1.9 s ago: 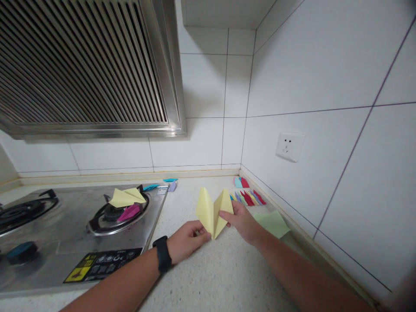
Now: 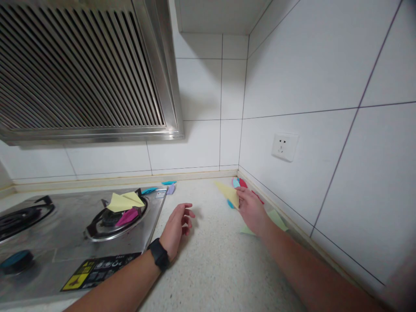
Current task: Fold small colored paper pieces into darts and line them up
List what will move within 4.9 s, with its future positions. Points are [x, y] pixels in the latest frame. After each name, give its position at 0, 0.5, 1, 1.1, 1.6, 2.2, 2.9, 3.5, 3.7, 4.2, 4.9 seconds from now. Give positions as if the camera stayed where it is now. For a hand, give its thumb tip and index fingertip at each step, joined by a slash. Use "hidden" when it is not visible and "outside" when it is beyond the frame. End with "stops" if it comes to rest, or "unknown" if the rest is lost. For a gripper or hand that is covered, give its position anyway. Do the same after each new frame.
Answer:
large yellow paper airplane: [229, 193] [245, 183] [244, 194] [245, 196] [251, 210] [260, 227] [256, 232] [258, 231] [269, 222] stops
large yellow paper airplane: [125, 201] [125, 201] [125, 201] [125, 201] [125, 201] [125, 201] [125, 201] [125, 201] [125, 201] [129, 200] [147, 184]
left hand: [186, 206]/[193, 207] [195, 210]/[200, 217] [195, 211]/[201, 218] [194, 210]/[201, 219] [199, 214]/[203, 224] [203, 217]/[204, 226] [205, 222]/[206, 230] [210, 255]/[207, 253] [198, 231]/[194, 230] [122, 203]/[127, 197] [142, 188]/[143, 188]
right hand: [236, 192]/[234, 191] [244, 188]/[240, 189] [246, 190]/[236, 194] [246, 190]/[236, 194] [260, 195]/[256, 198] [258, 212]/[252, 213] [260, 227]/[253, 228] [255, 224]/[246, 219] [245, 213]/[241, 212] [237, 207]/[236, 208] [234, 210]/[233, 212]

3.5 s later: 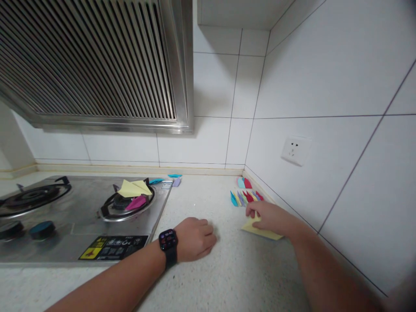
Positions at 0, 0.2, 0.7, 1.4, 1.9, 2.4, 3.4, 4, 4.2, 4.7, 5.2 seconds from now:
large yellow paper airplane: [261, 230] [275, 223] stops
large yellow paper airplane: [134, 188] [134, 188] [138, 187] [157, 175] [200, 203] [205, 212] [209, 210] [208, 210] [208, 210] [206, 230] [209, 233]
left hand: [212, 246]/[209, 245] [203, 224]/[198, 222] [132, 190]/[136, 185] [152, 178]/[153, 178] [197, 207]/[200, 202] [201, 212]/[205, 207] [202, 209]/[202, 219] [194, 201]/[199, 209] [193, 200]/[200, 208] [199, 207]/[208, 214] [199, 210]/[204, 219]
right hand: [257, 223]/[249, 217] [248, 211]/[244, 211] [241, 205]/[240, 206] [238, 208]/[237, 209] [222, 214]/[220, 212] [220, 213]/[221, 215] [223, 207]/[223, 212] [227, 203]/[228, 208] [227, 204]/[228, 209] [219, 211]/[216, 218] [221, 214]/[224, 220]

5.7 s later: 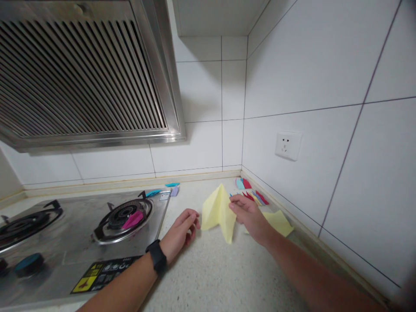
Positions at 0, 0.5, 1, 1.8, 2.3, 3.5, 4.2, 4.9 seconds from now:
large yellow paper airplane: [219, 211] [225, 199] [226, 203] [219, 232] [222, 228] [209, 238] [261, 227] [265, 233]
left hand: [197, 215]/[198, 220] [206, 228]/[204, 236] [208, 232]/[207, 239] [210, 239]/[208, 243] [203, 230]/[214, 235] [204, 228]/[201, 233] [208, 242]/[210, 247] [207, 246]/[210, 250]
right hand: [229, 206]/[228, 207] [235, 210]/[231, 208] [236, 200]/[235, 201] [220, 237]/[219, 230] [229, 221]/[228, 221] [214, 225]/[211, 224] [263, 212]/[258, 216] [270, 226]/[263, 227]

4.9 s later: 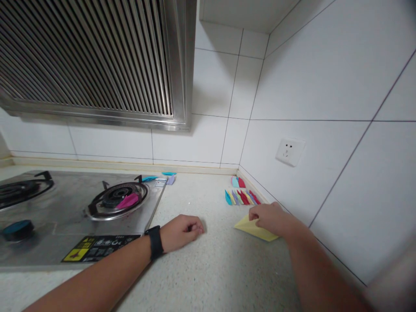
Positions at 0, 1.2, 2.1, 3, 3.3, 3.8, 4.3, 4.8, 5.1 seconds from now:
large yellow paper airplane: [255, 228] [265, 223] stops
small lavender folded paper: [171, 179] [171, 179] [175, 179] [205, 212] [206, 215] [208, 222] stops
left hand: [201, 232]/[202, 237] [200, 238]/[205, 238] [176, 183]/[175, 184] [199, 218]/[203, 217] [201, 218]/[204, 220] [209, 223]/[207, 230] [210, 225]/[210, 229] [211, 225]/[210, 231] [212, 227]/[212, 234]
right hand: [260, 223]/[253, 222] [225, 219]/[222, 221] [210, 232]/[208, 229] [209, 210]/[213, 213] [208, 213]/[208, 216] [207, 213]/[209, 219] stops

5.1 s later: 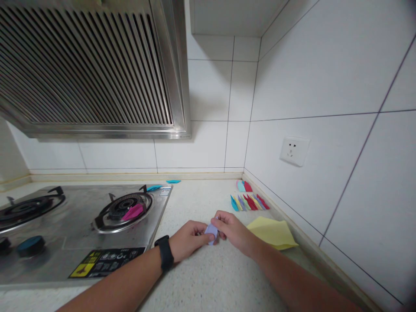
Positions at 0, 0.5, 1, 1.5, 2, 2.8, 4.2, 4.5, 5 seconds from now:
small lavender folded paper: [211, 232] [211, 233] [213, 227] [213, 221] [214, 227] [214, 227] [212, 226] [211, 227] [212, 222]
left hand: [217, 237]/[217, 245] [216, 238]/[216, 244] [215, 231]/[216, 239] [212, 225]/[211, 234] [212, 230]/[212, 235] [214, 231]/[213, 236] [212, 227]/[212, 234] [211, 227]/[212, 232] [212, 226]/[212, 230]

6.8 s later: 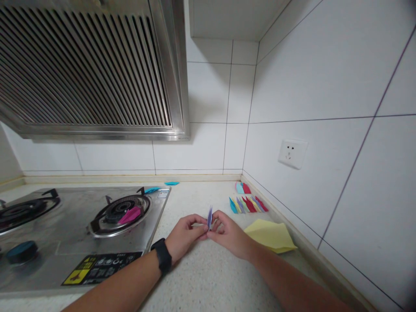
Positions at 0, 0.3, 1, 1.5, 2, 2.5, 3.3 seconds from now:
right hand: [208, 233]/[210, 225] [210, 231]/[210, 224] [210, 227]/[211, 222] [211, 227]/[211, 223] [211, 227]/[211, 223] [211, 228]/[210, 225] [213, 222]/[212, 220]

